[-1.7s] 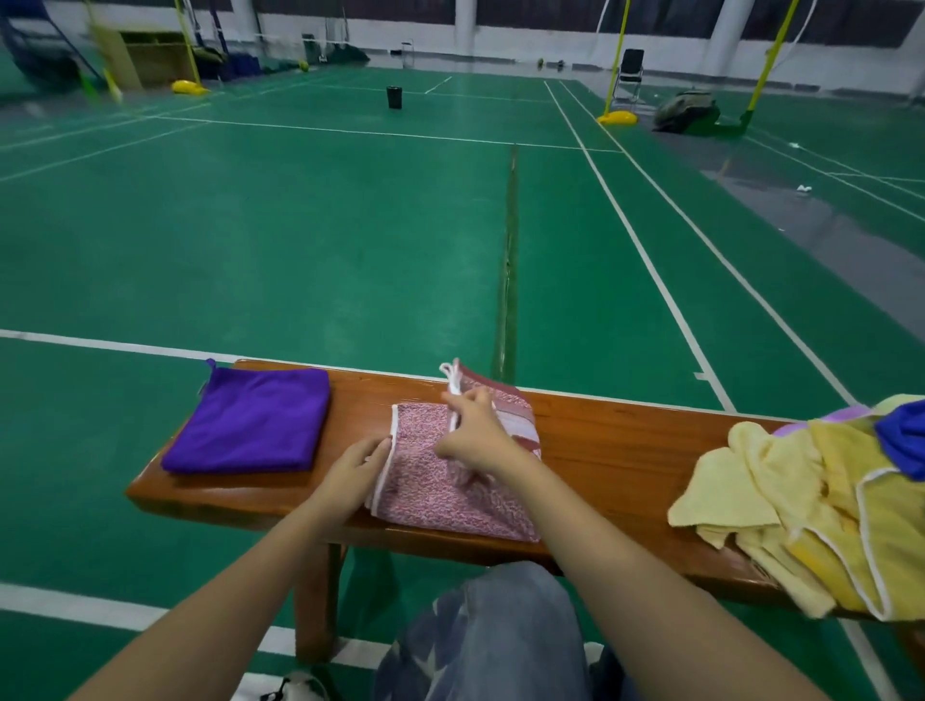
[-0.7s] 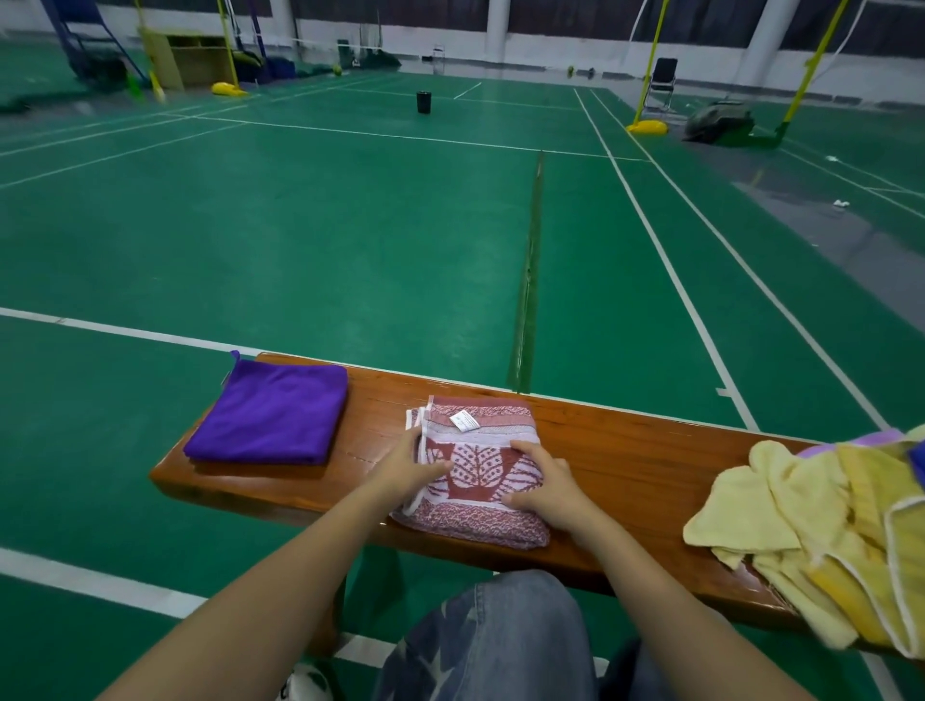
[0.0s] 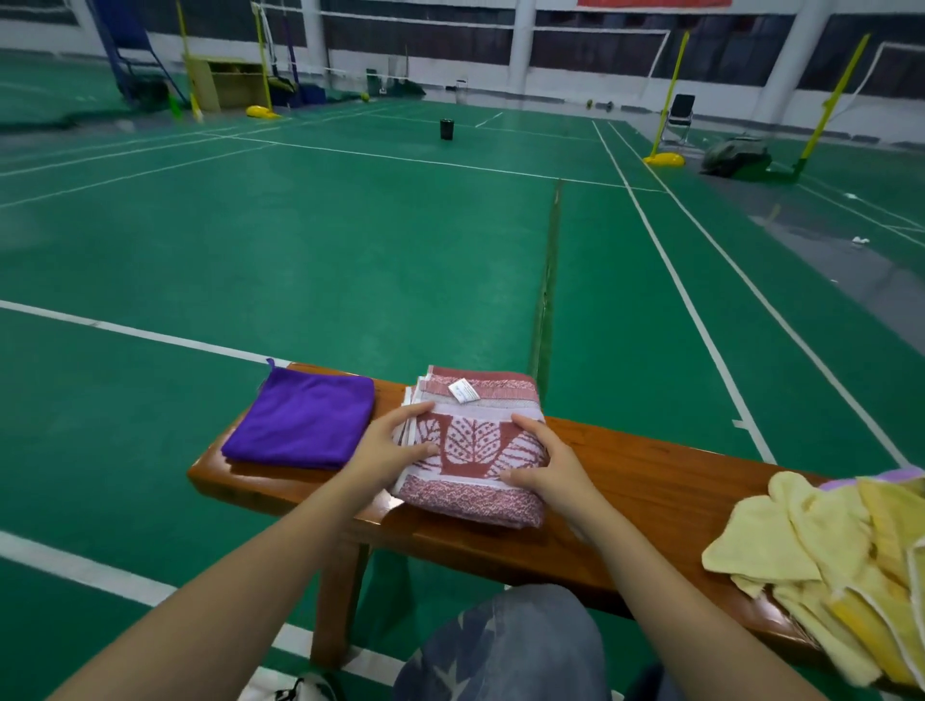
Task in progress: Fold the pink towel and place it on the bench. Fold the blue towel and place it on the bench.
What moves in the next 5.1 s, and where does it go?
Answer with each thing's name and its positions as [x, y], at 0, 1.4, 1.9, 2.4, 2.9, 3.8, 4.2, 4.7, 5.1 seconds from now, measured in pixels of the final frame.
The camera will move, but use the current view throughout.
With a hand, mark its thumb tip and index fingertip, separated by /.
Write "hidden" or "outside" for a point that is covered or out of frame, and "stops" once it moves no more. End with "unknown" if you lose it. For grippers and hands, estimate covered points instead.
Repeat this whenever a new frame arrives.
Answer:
pink patterned towel: [473, 445] [322, 423] [295, 403] stops
blue towel: outside outside outside outside outside outside [842, 534] [684, 466] [583, 438]
left hand: [439, 448]/[436, 403] [301, 421]/[295, 392] [444, 415]/[427, 375] [745, 457]/[716, 410] outside outside [895, 543]/[882, 522] [710, 416]/[691, 417] [586, 372]/[562, 393]
right hand: [496, 476]/[507, 416] [316, 431]/[344, 393] [457, 440]/[477, 392] [778, 473]/[807, 428] outside outside outside [808, 460]/[847, 484] [689, 437]/[693, 457]

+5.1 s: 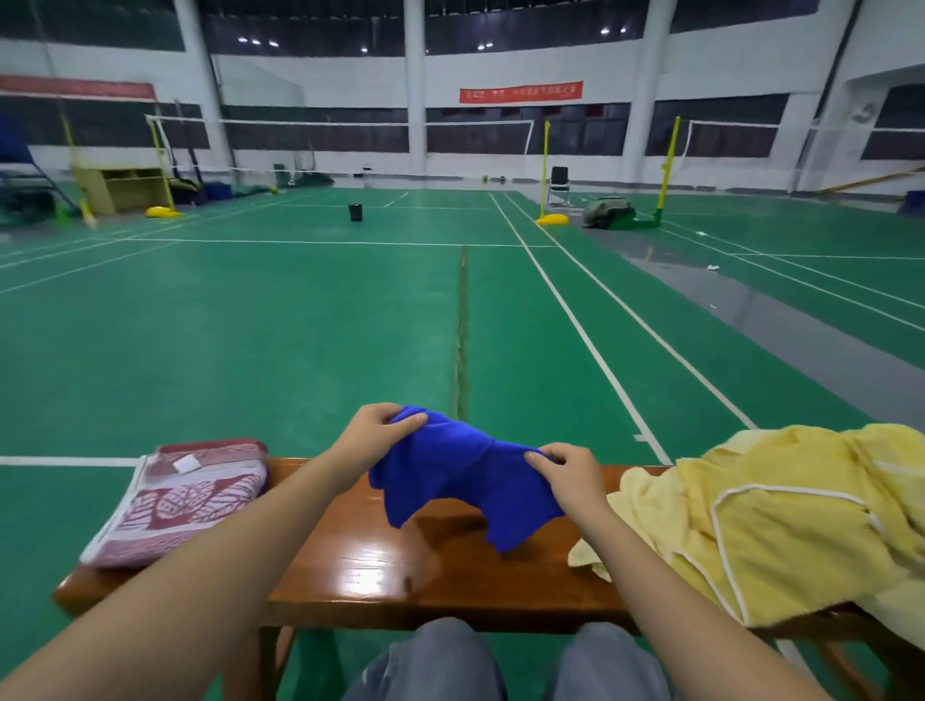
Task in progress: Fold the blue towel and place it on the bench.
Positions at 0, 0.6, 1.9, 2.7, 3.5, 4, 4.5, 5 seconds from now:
blue towel: [462, 473] [438, 490] [451, 501] [463, 495] [490, 482] [487, 487] [490, 492] [470, 438]
left hand: [428, 413]/[416, 435] [434, 431]/[441, 420] [449, 427]/[455, 446] [436, 432]/[434, 414] [387, 441]/[379, 423] [375, 461]/[392, 435] [352, 437]/[351, 440] [317, 330]/[316, 336]
right hand: [525, 452]/[529, 467] [449, 530]/[459, 444] [476, 441]/[485, 461] [543, 380]/[539, 381] [610, 355]/[608, 370] [621, 375]/[619, 392] [645, 377]/[642, 395] [614, 327]/[609, 336]

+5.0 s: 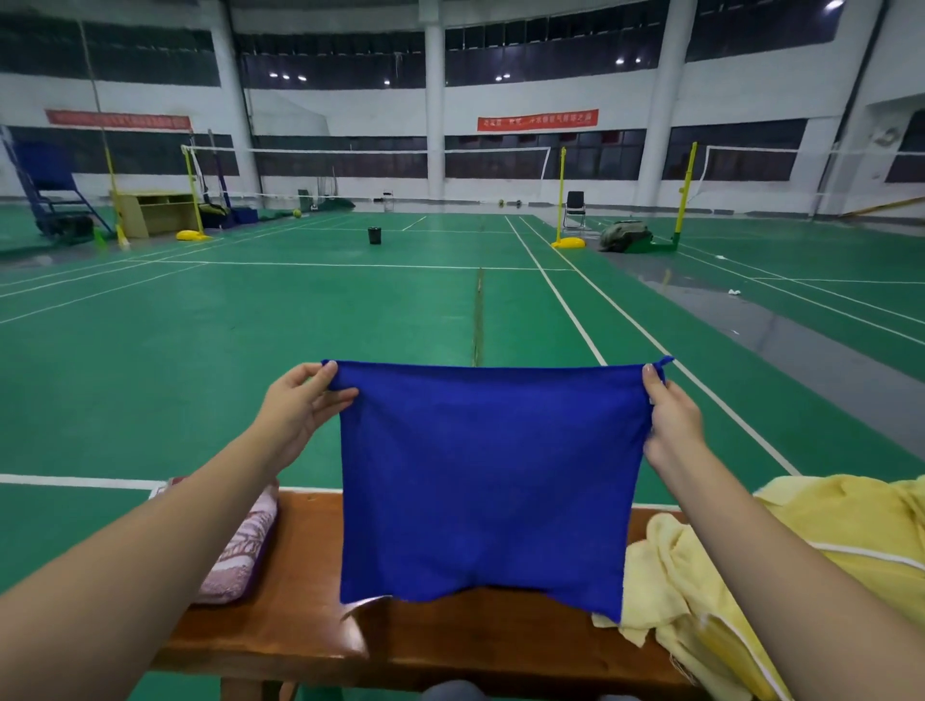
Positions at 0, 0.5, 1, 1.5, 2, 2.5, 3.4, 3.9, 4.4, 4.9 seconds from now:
blue towel: [488, 480] [463, 421] [469, 600] [462, 591] [455, 588] [457, 580] [457, 576] [415, 576] [409, 568] [391, 577]
left hand: [334, 366]/[333, 373] [302, 356]/[307, 362] [321, 557]/[325, 568] [323, 530]/[324, 536] [335, 518]/[329, 527] [347, 540]/[331, 519] [346, 603]/[348, 568] [335, 597]/[337, 560] [309, 557]/[319, 544] [324, 566]/[323, 551]
right hand: [641, 367]/[635, 376] [624, 362]/[616, 369] [623, 562]/[616, 592] [596, 529]/[595, 535] [568, 516]/[573, 524] [564, 538]/[587, 510] [562, 571]/[561, 531] [450, 538]/[453, 487] [343, 590]/[354, 534] [432, 556]/[430, 523]

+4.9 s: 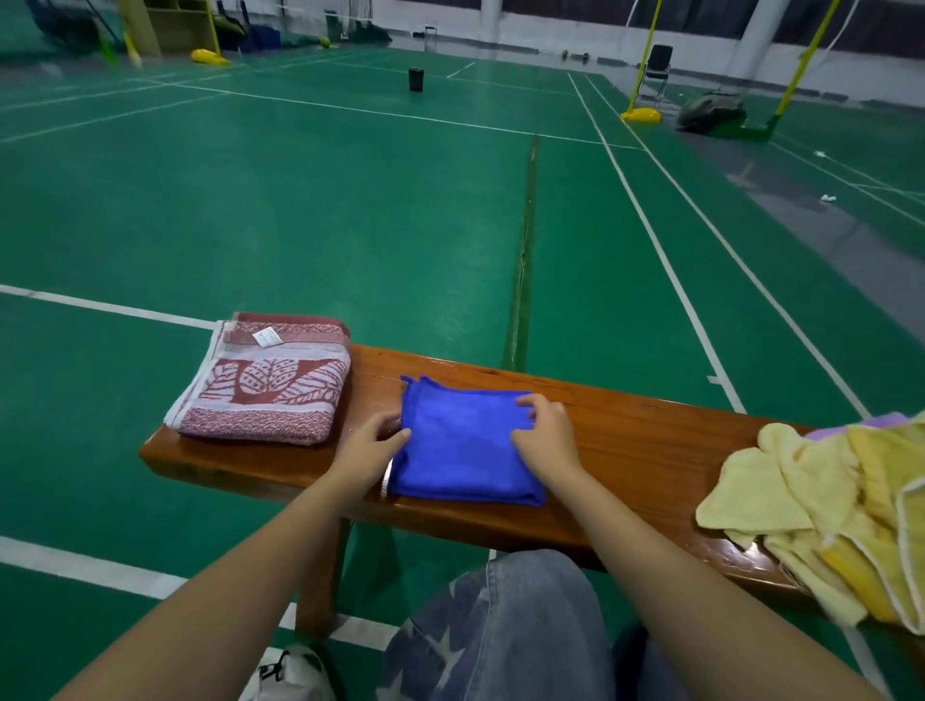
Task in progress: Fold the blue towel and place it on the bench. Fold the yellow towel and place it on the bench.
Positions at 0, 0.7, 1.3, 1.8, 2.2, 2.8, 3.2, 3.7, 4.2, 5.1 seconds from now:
blue towel: [467, 445] [484, 456] [504, 464] [430, 381] [259, 355] [280, 366] [298, 377] stops
yellow towel with white trim: [889, 520] [889, 520] [889, 520] [889, 520] [889, 520] [889, 520] [889, 520] [889, 520] [889, 520] outside
left hand: [408, 427]/[402, 411] [439, 439]/[426, 398] [462, 456]/[457, 415] [393, 377]/[386, 327] [218, 362]/[215, 312] [286, 393]/[268, 354] [364, 374]/[352, 328] [687, 409]/[652, 351] [886, 492]/[857, 437] outside/[896, 441]
right hand: [520, 433]/[517, 399] [527, 459]/[511, 430] [545, 473]/[533, 430] [478, 401]/[478, 346] [316, 378]/[322, 326] [304, 397]/[328, 349] [414, 398]/[438, 344] [721, 425]/[753, 376] outside outside

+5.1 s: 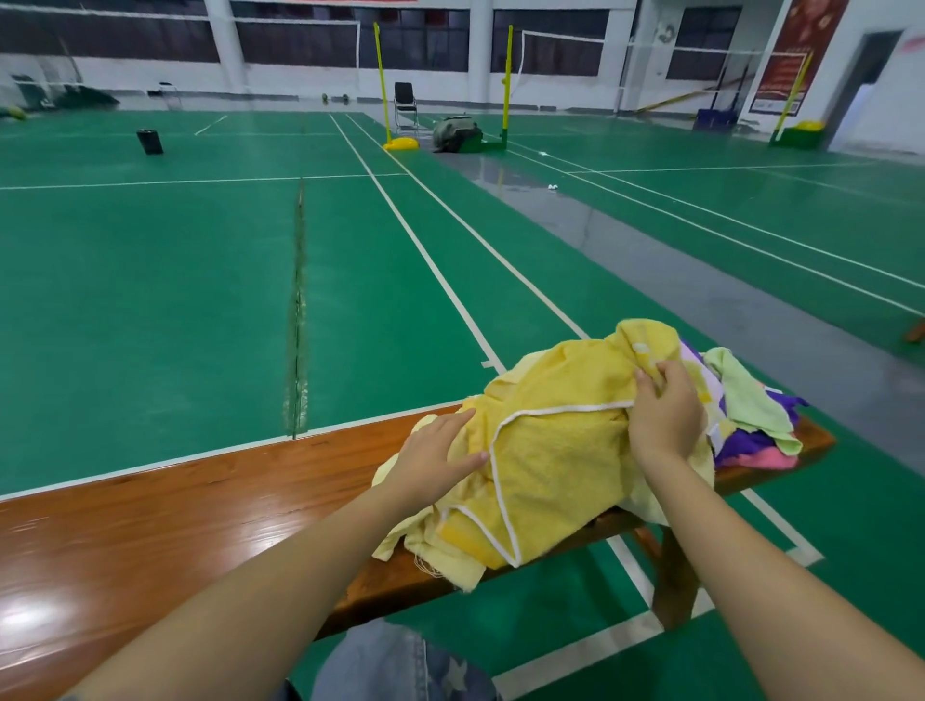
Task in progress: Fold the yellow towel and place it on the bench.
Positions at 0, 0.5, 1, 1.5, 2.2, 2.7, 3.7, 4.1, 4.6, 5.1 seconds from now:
yellow towel with white trim: [578, 441] [474, 436] [328, 455] [213, 535] [191, 552] [199, 558] [107, 475] [114, 452] [106, 444] [114, 447]
left hand: [489, 447]/[474, 402] [444, 409]/[388, 331] [297, 385]/[295, 422] [91, 428]/[118, 456] [3, 515]/[24, 526] [86, 571]/[22, 511] outside outside outside outside
right hand: [645, 367]/[646, 370] [479, 305]/[483, 314] [349, 318]/[358, 341] [279, 409]/[284, 430] [244, 437]/[262, 414] [236, 532]/[248, 462] [286, 306]/[285, 245] [302, 275]/[290, 261] [290, 244]/[281, 230] [312, 269]/[306, 259]

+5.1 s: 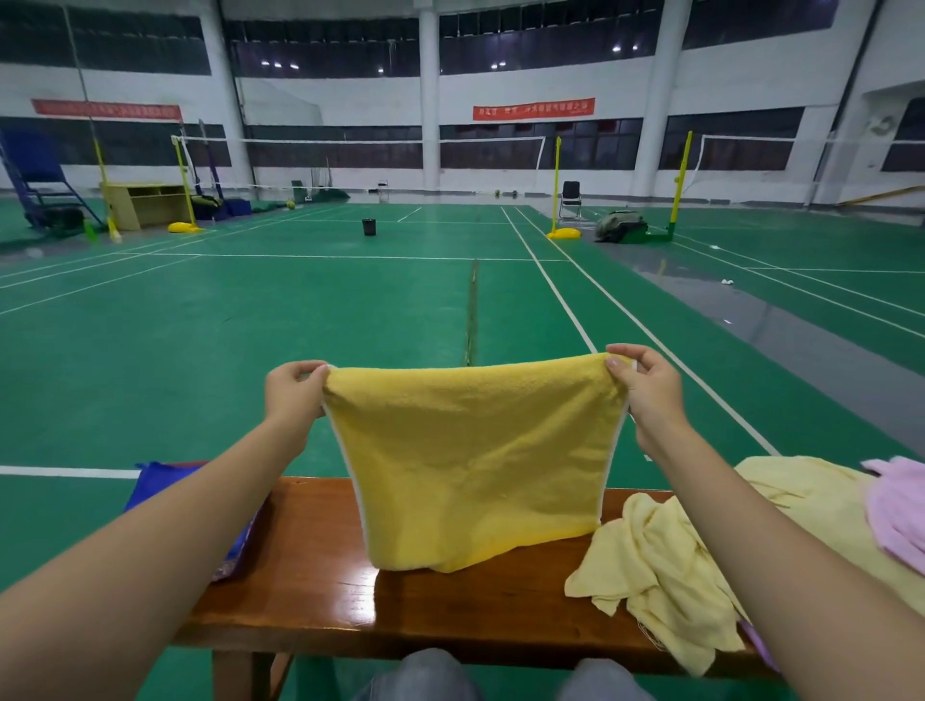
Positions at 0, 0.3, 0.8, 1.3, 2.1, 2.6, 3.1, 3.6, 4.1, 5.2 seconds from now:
yellow towel with white trim: [474, 460] [473, 446] [465, 414] [466, 387] [463, 485] [463, 596] [468, 576] [463, 570] [463, 569] [427, 557]
left hand: [321, 369]/[325, 365] [342, 366]/[339, 342] [333, 329]/[324, 313] [335, 335]/[319, 312] [311, 456]/[305, 457] [332, 530]/[323, 536] [356, 497]/[351, 502] [363, 492]/[357, 498] [363, 514]/[347, 498] [352, 552]/[358, 529]
right hand: [610, 359]/[607, 350] [607, 362]/[611, 345] [609, 342]/[607, 333] [608, 336]/[606, 327] [614, 462]/[624, 471] [595, 549]/[596, 550] [588, 508]/[589, 511] [572, 497]/[575, 507] [567, 519]/[592, 508] [486, 512]/[487, 470]

